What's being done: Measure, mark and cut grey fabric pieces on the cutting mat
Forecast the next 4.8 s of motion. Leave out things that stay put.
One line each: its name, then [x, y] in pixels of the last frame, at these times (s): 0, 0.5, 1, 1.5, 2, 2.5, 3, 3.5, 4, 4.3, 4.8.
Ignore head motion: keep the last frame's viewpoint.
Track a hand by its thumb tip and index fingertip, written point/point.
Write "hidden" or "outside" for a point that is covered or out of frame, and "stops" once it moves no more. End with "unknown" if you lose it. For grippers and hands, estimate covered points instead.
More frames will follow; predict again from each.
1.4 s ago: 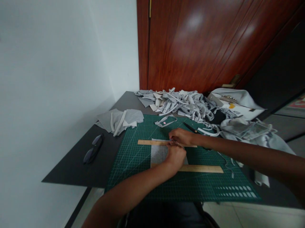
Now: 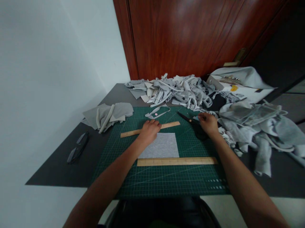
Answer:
wide wooden ruler: [178, 161] [178, 161] [178, 161] [176, 162] [184, 156] [181, 143] [177, 153] [173, 152] [167, 158] [165, 163] [165, 163]
grey fabric rectangle: [159, 146] [159, 146] [158, 146] [156, 146] [150, 148] [163, 165] [161, 166] [163, 165] [162, 174] stops
light blue tailor's chalk: [196, 118] [197, 120] [197, 120] [197, 120] [197, 120] [197, 120] [197, 120] [197, 120] [200, 118] [201, 121] [181, 127]
left hand: [154, 129]/[159, 130] [165, 139]/[163, 133] [164, 139]/[162, 135] [157, 136]/[154, 134] [149, 136]/[144, 135] [158, 148]/[149, 149] [163, 144]/[162, 137] [178, 157]/[177, 154] [179, 161]/[174, 156] [170, 168]/[175, 160] [167, 167]/[172, 158]
right hand: [199, 117]/[197, 116] [195, 124]/[196, 124] [177, 150]/[180, 146] [177, 169]/[179, 162] [185, 160]/[189, 155] [183, 145]/[181, 142] [170, 151]/[171, 150] [199, 118]/[197, 115] [197, 120]/[195, 118] [197, 121]/[196, 119] [180, 123]/[180, 125]

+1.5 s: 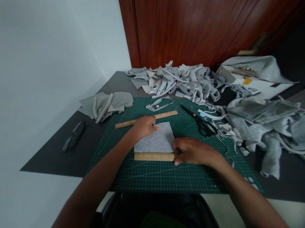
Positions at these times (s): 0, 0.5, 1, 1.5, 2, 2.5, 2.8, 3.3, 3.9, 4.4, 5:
wide wooden ruler: [175, 157] [185, 151] [182, 138] [177, 148] [173, 146] [166, 152] [164, 158] [164, 157] [164, 161] [164, 157] [165, 158]
grey fabric rectangle: [155, 139] [148, 140] [162, 159] [159, 160] [161, 159] [160, 168] [158, 170] [160, 169] [162, 172] stops
light blue tailor's chalk: [203, 115] [203, 115] [203, 115] [203, 115] [203, 115] [206, 112] [207, 115] [186, 120] [168, 142] [172, 130] [170, 131]
left hand: [157, 128]/[154, 126] [148, 128]/[143, 127] [157, 142]/[147, 142] [163, 138]/[162, 130] [178, 152]/[177, 149] [178, 156]/[174, 150] [169, 162]/[175, 155] [165, 161]/[171, 153] [165, 166]/[169, 160] [170, 165]/[173, 157] [181, 175]/[177, 160]
right hand: [176, 164]/[178, 157] [186, 156]/[190, 150] [185, 140]/[182, 137] [169, 146]/[171, 145] [204, 112]/[202, 109] [200, 114]/[199, 112] [200, 115]/[200, 113] [183, 116]/[182, 119] [166, 138]/[163, 141] [172, 127]/[172, 130] [172, 127]/[173, 130]

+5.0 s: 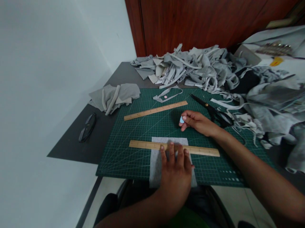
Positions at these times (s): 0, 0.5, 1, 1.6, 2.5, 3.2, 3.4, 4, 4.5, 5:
light blue tailor's chalk: [182, 120] [181, 118] [180, 115] [179, 112] [175, 110] stops
left hand: [190, 165]/[187, 151] [197, 168]/[187, 148] [197, 170]/[186, 149] [198, 173]/[187, 147] [200, 173]/[187, 149] [197, 173]/[187, 148] [197, 173]/[187, 148] [209, 184]/[187, 146] stops

